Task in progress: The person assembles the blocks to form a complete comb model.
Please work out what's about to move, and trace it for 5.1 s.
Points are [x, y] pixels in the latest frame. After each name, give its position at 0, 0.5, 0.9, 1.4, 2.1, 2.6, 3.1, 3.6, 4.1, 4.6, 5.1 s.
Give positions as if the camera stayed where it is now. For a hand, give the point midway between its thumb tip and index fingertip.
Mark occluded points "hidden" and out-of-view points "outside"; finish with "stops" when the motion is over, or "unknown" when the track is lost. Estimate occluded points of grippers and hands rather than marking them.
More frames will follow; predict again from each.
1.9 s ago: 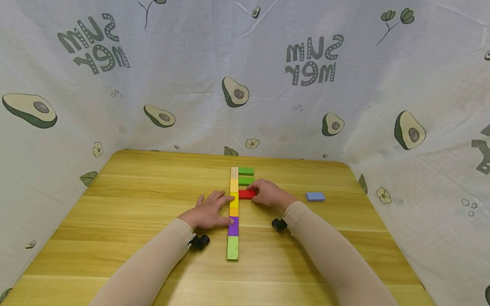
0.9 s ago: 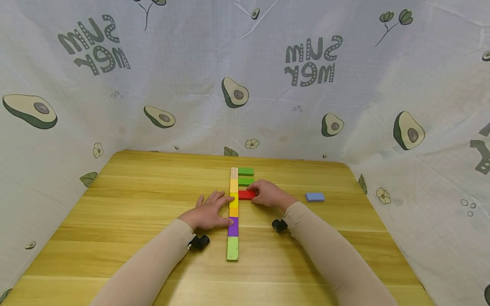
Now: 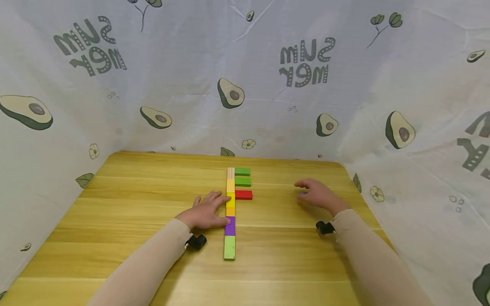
light blue rectangular block: [311, 196] [311, 197] [312, 198] [312, 198] [312, 197] [303, 196] [290, 194] [280, 195] [272, 195] [264, 197] [258, 199]
right hand: [305, 192] [321, 199] [324, 201] [324, 202] [323, 201] [314, 199] [301, 197] [291, 197] [283, 198] [275, 200] [269, 202]

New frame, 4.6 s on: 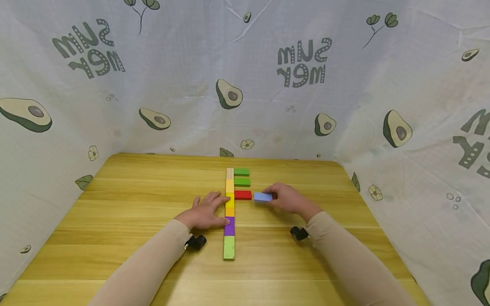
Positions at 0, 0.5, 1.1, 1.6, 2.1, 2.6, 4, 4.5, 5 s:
light blue rectangular block: [263, 197] [256, 199] [252, 201] [250, 203] [248, 205] [247, 205] [245, 207] stops
right hand: [274, 200] [268, 202] [263, 205] [260, 207] [259, 208] [257, 209] [255, 211] stops

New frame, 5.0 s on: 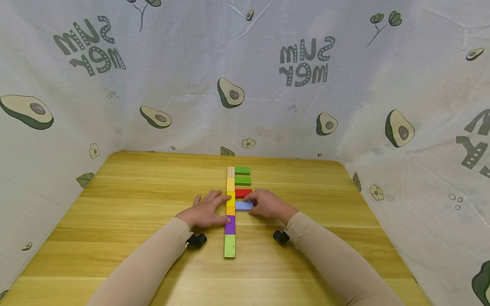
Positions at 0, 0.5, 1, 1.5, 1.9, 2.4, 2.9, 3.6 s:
right hand: [254, 210] [256, 210] [257, 207] [268, 202] [273, 203] [285, 200] [298, 191] [295, 178]

